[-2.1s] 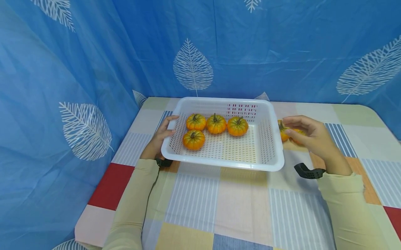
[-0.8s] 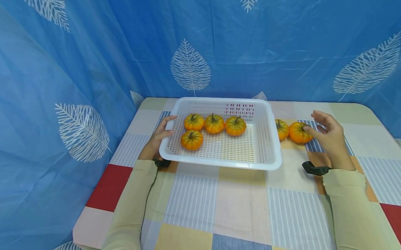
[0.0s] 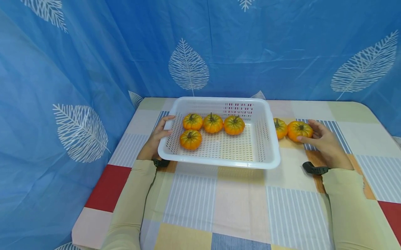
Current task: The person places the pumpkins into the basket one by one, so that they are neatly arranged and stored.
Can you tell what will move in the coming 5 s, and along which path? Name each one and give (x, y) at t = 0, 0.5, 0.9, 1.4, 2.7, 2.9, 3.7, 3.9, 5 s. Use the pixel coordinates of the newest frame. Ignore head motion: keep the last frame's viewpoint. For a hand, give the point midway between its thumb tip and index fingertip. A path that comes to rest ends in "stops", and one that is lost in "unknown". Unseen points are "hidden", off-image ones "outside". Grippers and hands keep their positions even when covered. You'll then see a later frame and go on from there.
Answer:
small orange pumpkin: (300, 131) (301, 130) (306, 120) (306, 113) (280, 123) (277, 124) (260, 129) (256, 129) (228, 132)
right hand: (306, 127) (306, 126) (313, 117) (314, 109) (286, 122) (283, 124) (265, 128) (258, 128) (231, 130)

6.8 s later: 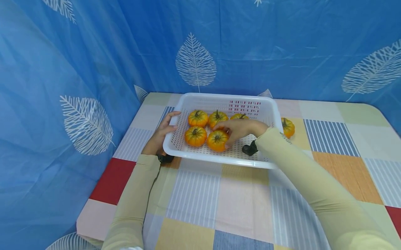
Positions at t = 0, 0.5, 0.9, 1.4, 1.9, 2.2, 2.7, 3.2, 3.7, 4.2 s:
right hand: (221, 139) (220, 138) (221, 135) (225, 121) (235, 114) (245, 115) (271, 114) (283, 118) (291, 120) (299, 112)

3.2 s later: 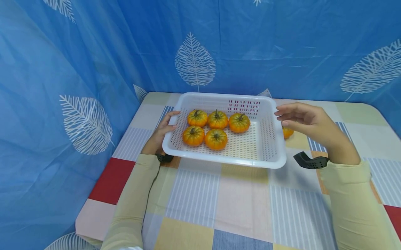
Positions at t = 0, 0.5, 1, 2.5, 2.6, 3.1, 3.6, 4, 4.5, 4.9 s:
small orange pumpkin: (286, 129) (286, 129) (286, 129) (286, 128) (286, 128) (287, 128) (288, 128) (291, 126) (294, 122) (296, 118)
right hand: (282, 117) (289, 120) (297, 112) (290, 127) (290, 127) (291, 128) (291, 128) (294, 124) (301, 120) (302, 115)

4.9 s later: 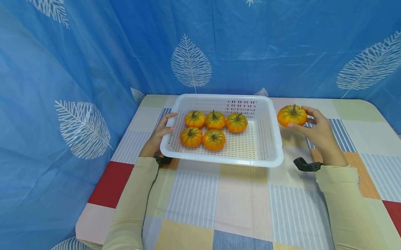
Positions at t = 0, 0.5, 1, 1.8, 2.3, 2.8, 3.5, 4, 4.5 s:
small orange pumpkin: (292, 116) (292, 113) (285, 116) (267, 125) (255, 130) (246, 132) (240, 138) (237, 141) (237, 142)
right hand: (299, 113) (299, 110) (292, 113) (273, 125) (259, 129) (249, 131) (243, 135) (240, 138) (241, 138)

